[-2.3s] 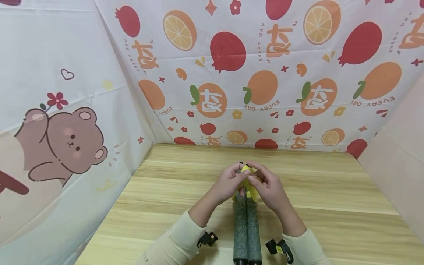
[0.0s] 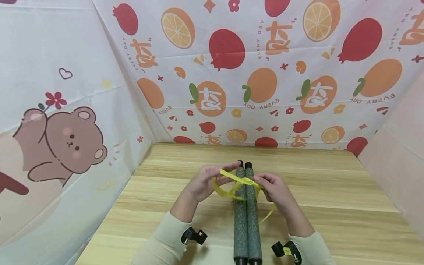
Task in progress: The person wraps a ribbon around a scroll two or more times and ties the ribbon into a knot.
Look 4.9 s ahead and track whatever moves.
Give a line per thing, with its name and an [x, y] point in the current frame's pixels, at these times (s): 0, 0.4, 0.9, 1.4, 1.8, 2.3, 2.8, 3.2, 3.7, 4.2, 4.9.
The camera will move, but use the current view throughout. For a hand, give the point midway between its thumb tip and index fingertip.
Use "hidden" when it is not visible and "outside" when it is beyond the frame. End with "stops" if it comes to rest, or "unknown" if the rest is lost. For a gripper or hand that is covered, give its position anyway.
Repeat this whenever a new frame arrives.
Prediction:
yellow ribbon: [242, 183] [241, 181] [240, 189] [244, 195] stops
left hand: [212, 176] [188, 160] [183, 164] [180, 173] [176, 173] [173, 175] [164, 171] [146, 172] [165, 163] [209, 174] [224, 199]
right hand: [243, 179] [246, 182] [259, 196] [275, 198] [281, 201] [283, 204] [298, 205] [324, 207] [307, 190] [265, 180] [247, 193]

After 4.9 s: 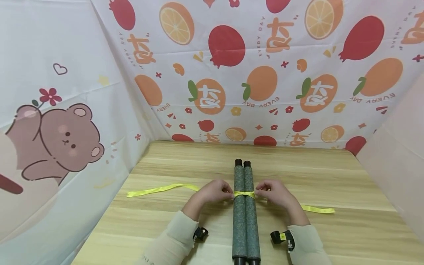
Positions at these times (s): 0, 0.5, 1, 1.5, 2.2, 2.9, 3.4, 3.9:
left hand: [222, 198] [218, 201] [224, 188] [228, 187] [231, 190] [232, 195] [232, 194] [231, 187]
right hand: [246, 192] [247, 196] [248, 197] [256, 201] [272, 186] [222, 163] [221, 175] [227, 188]

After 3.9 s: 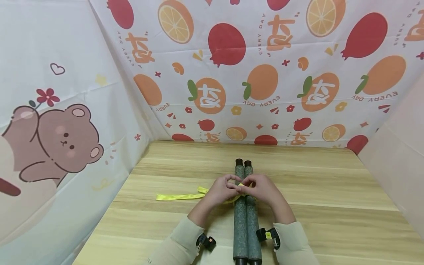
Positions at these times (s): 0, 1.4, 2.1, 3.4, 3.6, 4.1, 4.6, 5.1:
left hand: [231, 187] [209, 196] [234, 233] [231, 194] stops
right hand: [227, 188] [230, 190] [231, 188] [232, 202] [231, 211] [244, 204] [237, 203] [237, 193]

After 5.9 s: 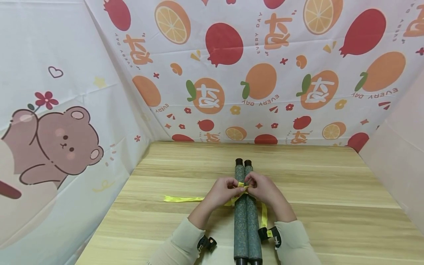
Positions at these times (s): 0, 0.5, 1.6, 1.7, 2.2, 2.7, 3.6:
left hand: [232, 191] [234, 193] [232, 194] [232, 194] [225, 191] [212, 192] [211, 191]
right hand: [236, 188] [232, 187] [235, 186] [236, 185] [240, 188] [250, 192] [255, 195]

